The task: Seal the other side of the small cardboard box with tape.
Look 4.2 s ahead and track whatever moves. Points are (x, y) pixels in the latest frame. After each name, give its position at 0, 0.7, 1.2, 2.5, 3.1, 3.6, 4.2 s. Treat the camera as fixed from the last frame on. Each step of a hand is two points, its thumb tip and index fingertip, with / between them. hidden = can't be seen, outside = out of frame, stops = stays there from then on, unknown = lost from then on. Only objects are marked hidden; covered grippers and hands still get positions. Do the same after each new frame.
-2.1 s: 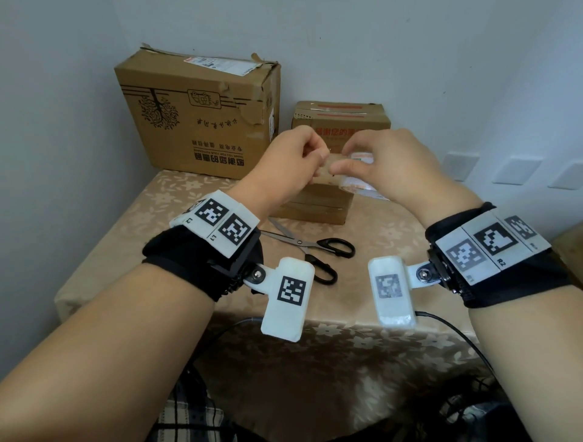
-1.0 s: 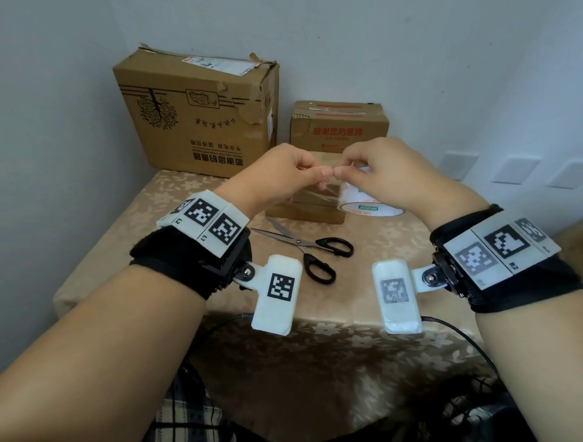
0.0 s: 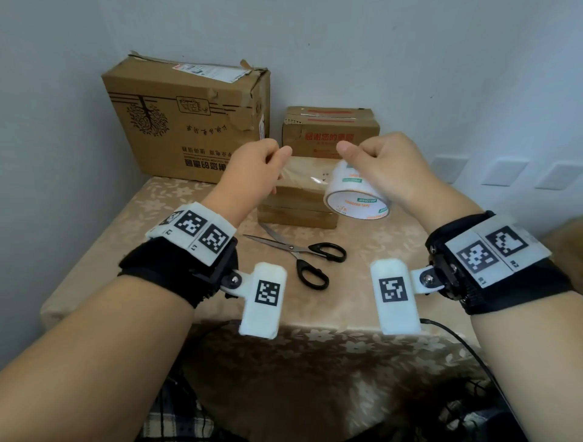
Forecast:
roll of clear tape: (357, 192) (356, 191) (358, 206) (374, 191) (383, 198) (378, 203) (364, 214)
left hand: (288, 143)/(280, 168) (306, 159)/(317, 184) (307, 162)/(306, 186) (317, 155)/(308, 170) (312, 160)/(288, 178) (313, 171)/(284, 180) (316, 178)/(284, 183)
right hand: (338, 142)/(367, 175) (333, 146)/(367, 178) (331, 159)/(362, 191) (332, 160)/(375, 162) (334, 171)/(375, 171) (328, 176)/(366, 176) (340, 174)/(363, 175)

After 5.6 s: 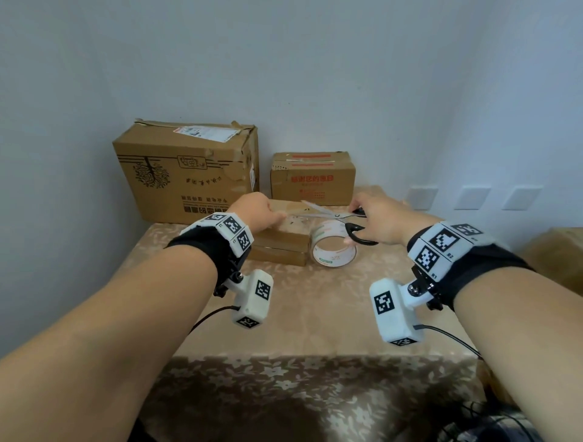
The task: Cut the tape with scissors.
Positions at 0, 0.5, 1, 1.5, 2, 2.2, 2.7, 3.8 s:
black-handled scissors: (344, 220) (335, 212) (314, 206) (304, 206) (306, 209) (305, 212) (310, 207) (343, 214)
left hand: (285, 213)/(263, 219) (278, 216)/(264, 225) (276, 211)/(270, 216) (274, 211)/(270, 215) (264, 211)/(265, 218) (263, 213)/(266, 220) (274, 202)/(266, 210) (286, 186)/(277, 194)
right hand: (341, 240)/(349, 211) (339, 235)/(336, 208) (327, 224)/(313, 204) (320, 216)/(304, 207) (316, 230)/(303, 213) (316, 231)/(302, 215) (314, 228)/(303, 213) (349, 247)/(340, 213)

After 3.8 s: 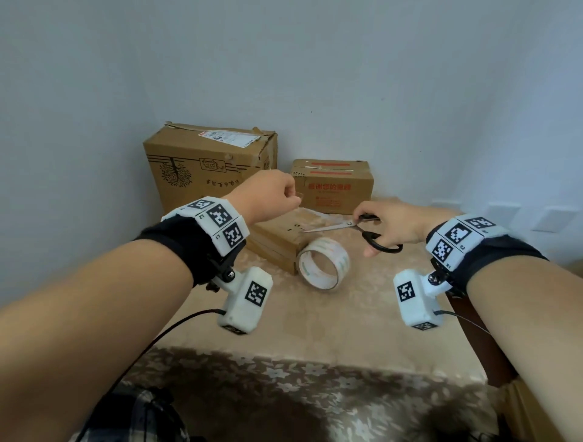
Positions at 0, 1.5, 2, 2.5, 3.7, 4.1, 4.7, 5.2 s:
black-handled scissors: (353, 225) (333, 224) (327, 226) (328, 226) (306, 216) (306, 224) stops
small plain cardboard box: (287, 235) (284, 237) (284, 237) (283, 243) (272, 236) (273, 234) stops
left hand: (301, 194)/(292, 201) (267, 246)/(261, 261) (281, 223)/(282, 218) (311, 231)/(306, 225) (276, 216)/(268, 224) (276, 224)/(264, 227) (277, 219)/(254, 208) (277, 233)/(280, 227)
right hand: (359, 258)/(353, 223) (325, 246)/(333, 227) (319, 248)/(325, 227) (321, 248)/(325, 227) (296, 228)/(306, 237) (288, 234)/(303, 242) (287, 233)/(300, 243) (287, 235)/(297, 241)

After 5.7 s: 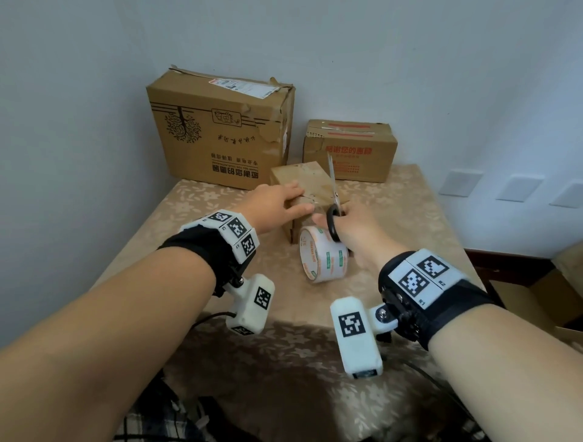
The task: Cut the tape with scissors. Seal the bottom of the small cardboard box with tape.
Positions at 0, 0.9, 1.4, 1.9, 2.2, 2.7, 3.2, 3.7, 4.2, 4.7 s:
roll of clear tape: (323, 254) (318, 239) (290, 235) (273, 235) (266, 234) (265, 233) (243, 224) (230, 220) (218, 216) (218, 216)
black-handled scissors: (335, 200) (373, 205) (370, 228) (335, 224) (325, 223) (326, 227) (331, 237) (326, 260) stops
small plain cardboard box: (307, 196) (318, 192) (318, 192) (318, 192) (316, 197) (318, 201) (318, 201) (308, 204) (331, 190) (313, 188)
left hand: (312, 207)/(304, 188) (313, 198)/(307, 223) (292, 207)/(290, 216) (276, 206)/(272, 216) (268, 207)/(265, 214) (265, 205)/(261, 209) (241, 213)/(243, 219) (290, 195)/(298, 183) (272, 199)/(280, 194) (297, 211)/(289, 212)
right hand: (311, 215)/(319, 222) (360, 218)/(359, 207) (357, 234)/(358, 250) (320, 225)/(327, 240) (308, 224)/(318, 243) (302, 227)/(321, 246) (321, 257)/(342, 235) (303, 187)/(318, 190) (340, 203)/(321, 179) (324, 202)/(312, 180)

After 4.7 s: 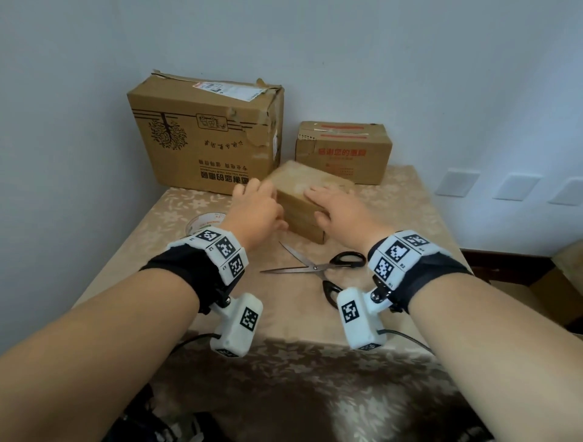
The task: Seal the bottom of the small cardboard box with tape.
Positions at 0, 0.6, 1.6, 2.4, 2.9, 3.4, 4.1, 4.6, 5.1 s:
roll of clear tape: (206, 225) (206, 225) (283, 202) (323, 224) (313, 233) (309, 237) (318, 240) (318, 243) (300, 235)
small plain cardboard box: (305, 196) (301, 194) (303, 195) (303, 195) (303, 195) (303, 195) (303, 195) (303, 195) (318, 193)
left hand: (290, 220)/(282, 220) (323, 214)/(325, 183) (271, 207)/(270, 215) (334, 217)/(333, 222) (330, 219)/(331, 225) (326, 210)/(316, 226) (329, 199)/(325, 219) (328, 203)/(323, 219) (310, 195)/(299, 217)
right hand: (317, 210)/(305, 187) (333, 214)/(325, 182) (257, 225)/(276, 180) (341, 198)/(335, 204) (338, 200)/(335, 208) (328, 190)/(332, 195) (328, 172)/(330, 173) (327, 179)/(332, 157) (322, 192)/(329, 177)

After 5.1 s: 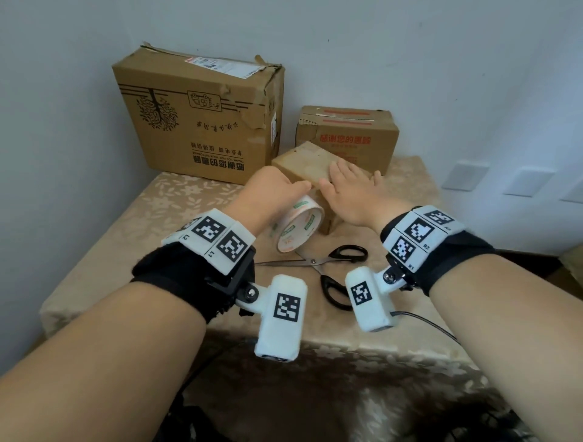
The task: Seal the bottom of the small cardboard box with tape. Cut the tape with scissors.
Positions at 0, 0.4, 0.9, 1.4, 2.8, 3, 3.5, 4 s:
roll of clear tape: (297, 225) (291, 231) (295, 220) (291, 213) (285, 217) (284, 215) (267, 227) (272, 227)
black-handled scissors: (319, 264) (319, 264) (319, 264) (319, 264) (310, 155) (308, 164) (319, 151) (361, 245)
left hand: (309, 181)/(296, 205) (303, 192)/(285, 208) (303, 187)/(291, 207) (309, 216)/(307, 183) (301, 188)/(292, 203) (297, 184)/(289, 197) (292, 195)/(285, 205) (291, 197)/(280, 207)
right hand: (323, 179)/(331, 163) (311, 186)/(337, 162) (309, 187)/(342, 161) (337, 224)/(336, 223) (308, 179)/(327, 160) (311, 186)/(326, 165) (308, 179)/(332, 160) (345, 225)/(372, 263)

